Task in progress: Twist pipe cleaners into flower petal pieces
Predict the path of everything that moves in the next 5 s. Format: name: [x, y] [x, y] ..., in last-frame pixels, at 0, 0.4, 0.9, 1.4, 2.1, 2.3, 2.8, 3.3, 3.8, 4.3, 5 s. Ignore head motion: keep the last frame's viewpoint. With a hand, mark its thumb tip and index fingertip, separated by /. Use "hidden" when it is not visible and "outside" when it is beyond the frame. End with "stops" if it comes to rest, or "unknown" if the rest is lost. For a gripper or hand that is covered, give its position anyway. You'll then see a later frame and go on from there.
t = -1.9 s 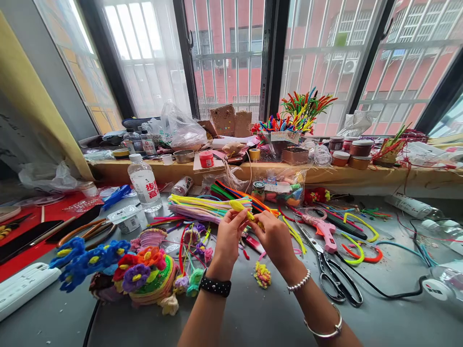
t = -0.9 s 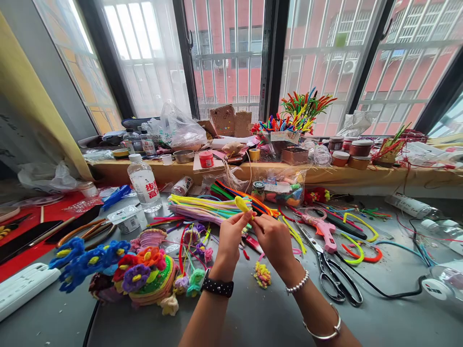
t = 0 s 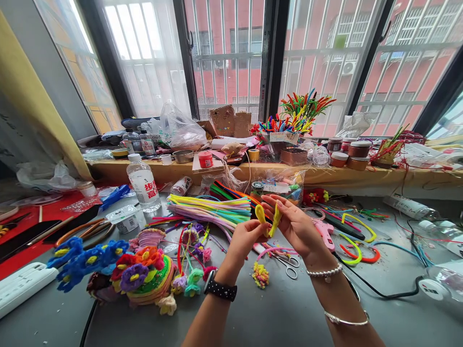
yellow pipe cleaner petal: [260, 216] [262, 214] [258, 215] [264, 213] [266, 221] [264, 217] [255, 212] [254, 211] [247, 212] [248, 219] [250, 221]
yellow pipe cleaner petal: [275, 221] [272, 219] [270, 212] [282, 204] [283, 210] [284, 211] [282, 210] [270, 211] [263, 217] stops
left hand: [270, 223]/[271, 226] [274, 226]/[274, 227] [270, 224]/[269, 225] [269, 223]/[275, 230] [265, 223]/[271, 227] [268, 225]/[267, 225] [260, 216]/[258, 223] [258, 214]/[260, 214] [255, 215]/[253, 212] [265, 220]/[263, 222] [262, 224]/[258, 232]
right hand: [276, 203]/[276, 198] [273, 203]/[272, 200] [272, 207]/[270, 210] [276, 204]/[278, 198] [274, 210]/[266, 211] [270, 212]/[267, 210] [282, 198]/[271, 203] [270, 206]/[265, 207] [264, 217]/[263, 216] [265, 214]/[262, 219] [263, 219]/[262, 219]

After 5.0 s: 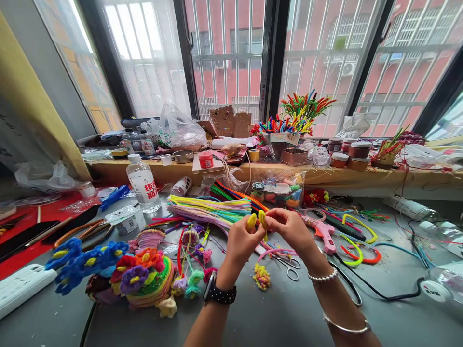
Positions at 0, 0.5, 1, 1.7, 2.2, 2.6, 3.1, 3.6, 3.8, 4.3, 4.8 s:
yellow pipe cleaner petal: [251, 223] [251, 222] [253, 225] [255, 226] [252, 225] [249, 224] [257, 229] [249, 233] [241, 234] [235, 266] [236, 268]
yellow pipe cleaner petal: [263, 222] [261, 216] [263, 216] [267, 233] [283, 228] [281, 228] [272, 226] [278, 229] [276, 230] [264, 259] [250, 294]
left hand: [263, 225]/[259, 233] [260, 222]/[260, 225] [261, 226]/[260, 229] [275, 228]/[266, 233] [258, 213]/[265, 220] [247, 211]/[261, 211] [259, 216]/[263, 221] [253, 223]/[253, 227] [249, 224]/[247, 231] [250, 258]/[243, 265] [244, 261]/[237, 270]
right hand: [265, 220]/[263, 221] [263, 217]/[262, 217] [263, 212]/[264, 221] [269, 211]/[271, 225] [281, 207]/[281, 214] [276, 208]/[278, 221] [273, 207]/[282, 225] [273, 212]/[281, 225] [267, 215]/[273, 227] [253, 229]/[257, 236] [222, 229]/[223, 204]

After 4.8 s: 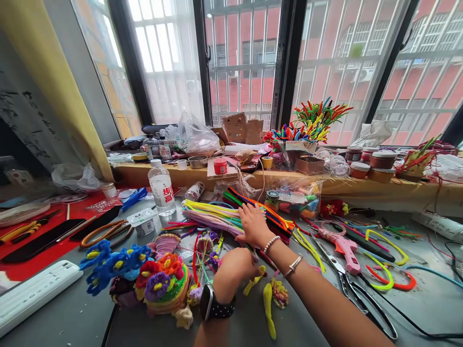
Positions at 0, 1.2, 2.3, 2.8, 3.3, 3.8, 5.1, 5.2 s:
bundle of pastel pipe cleaners: [221, 217] [266, 214] [272, 219] [275, 222] [264, 218] [266, 220] [207, 193] [202, 190]
left hand: [261, 273]/[255, 282] [271, 221]/[272, 217] [280, 228]/[282, 224] [273, 224]/[280, 224] [268, 229]/[274, 218] [272, 236]/[276, 219] [234, 217]/[225, 214] [228, 216]/[219, 213]
right hand: [237, 237]/[238, 211] [280, 230]/[270, 234] [279, 246]/[280, 247] [287, 251]/[290, 259] [285, 237]/[283, 237] [278, 248]/[280, 241] [262, 223]/[260, 224] [251, 218]/[250, 217]

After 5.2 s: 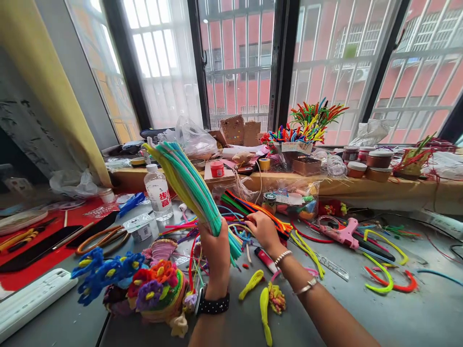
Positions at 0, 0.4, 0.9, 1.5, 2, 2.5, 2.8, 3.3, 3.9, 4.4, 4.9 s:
bundle of pastel pipe cleaners: [195, 195] [195, 211] [197, 219] [204, 226] [203, 227] [207, 226] [211, 226] [231, 221] [236, 223] [237, 223] [232, 220]
pair of light blue pipe cleaners: [240, 227] [226, 212] [230, 202] [248, 183] [246, 170] [254, 191] [265, 176] [277, 169] [278, 150] [263, 173] [250, 227]
dark blue pipe cleaner: hidden hidden hidden hidden hidden [245, 216] [254, 214] [264, 215] [271, 206] [287, 253] [287, 253]
left hand: [224, 220]/[214, 217] [218, 221]/[209, 219] [219, 222]/[215, 225] [220, 226]/[219, 226] [219, 225]/[218, 227] [221, 223]/[219, 227] [223, 223]/[221, 227] [240, 221]/[239, 220] [241, 222]/[225, 210] [248, 223]/[246, 217] [246, 218]/[258, 218]
right hand: [247, 221]/[247, 220] [241, 216]/[238, 217] [261, 204]/[261, 209] [282, 179]/[279, 185] [282, 155]/[280, 161] [276, 176]/[280, 181] [291, 163]/[293, 169] [312, 157]/[308, 166] [321, 141]/[312, 141] [294, 160]/[288, 162] [269, 249]/[256, 241]

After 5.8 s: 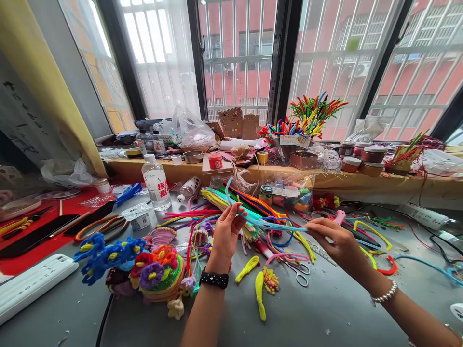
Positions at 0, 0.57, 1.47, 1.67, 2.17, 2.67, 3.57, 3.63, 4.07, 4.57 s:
bundle of pastel pipe cleaners: [234, 207] [234, 207] [230, 207] [238, 204] [225, 197] [228, 204] [224, 211] [224, 211] [226, 204] [226, 205]
pair of light blue pipe cleaners: [262, 222] [242, 231] [262, 236] [274, 247] [273, 257] [265, 257] [267, 252] [268, 251] [266, 250] [263, 252]
left hand: [236, 207]/[238, 204] [242, 208]/[242, 197] [265, 226]/[268, 244] [275, 251]/[273, 269] [270, 260]/[269, 283] [261, 259]/[260, 280] [266, 254]/[264, 273] [266, 254]/[264, 273] [264, 252]/[263, 273] [262, 256]/[261, 276]
right hand: [311, 232]/[303, 232] [249, 206]/[244, 208] [245, 224]/[244, 218] [253, 209]/[250, 203] [242, 202]/[235, 188] [217, 221]/[210, 217] [220, 199]/[219, 200] [220, 201]/[219, 203] [216, 214]/[213, 212] [210, 221]/[210, 215]

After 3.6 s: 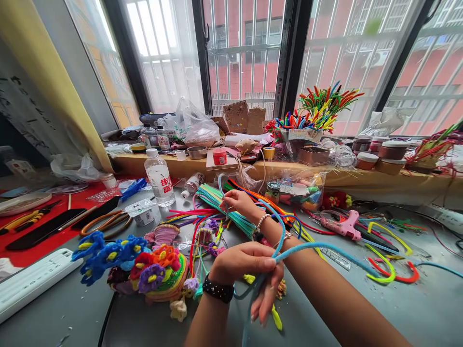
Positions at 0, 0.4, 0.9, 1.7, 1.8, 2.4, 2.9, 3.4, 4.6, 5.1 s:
bundle of pastel pipe cleaners: [229, 209] [230, 202] [230, 203] [230, 203] [230, 203] [230, 203] [230, 203] [229, 211] [226, 184] [217, 184]
pair of light blue pipe cleaners: [277, 258] [275, 257] [271, 258] [269, 259] [268, 259] [270, 262] [270, 262] [269, 261] [272, 262] [273, 273]
red pipe cleaner: [195, 236] [195, 236] [194, 233] [205, 214] [204, 211] [200, 223] [199, 208] [198, 193] [202, 226] [202, 226]
left hand: [275, 262]/[272, 282] [274, 260]/[272, 283] [270, 264]/[269, 285] [266, 263]/[267, 287] [266, 263]/[267, 287] [267, 266]/[268, 290] [267, 266]/[269, 290] [265, 265]/[270, 290] [266, 266]/[273, 290] [270, 277]/[277, 304]
right hand: [224, 199]/[223, 201] [220, 213]/[217, 210] [214, 219]/[213, 212] [222, 197]/[223, 198] [221, 192]/[222, 195] [215, 219]/[215, 213] unknown

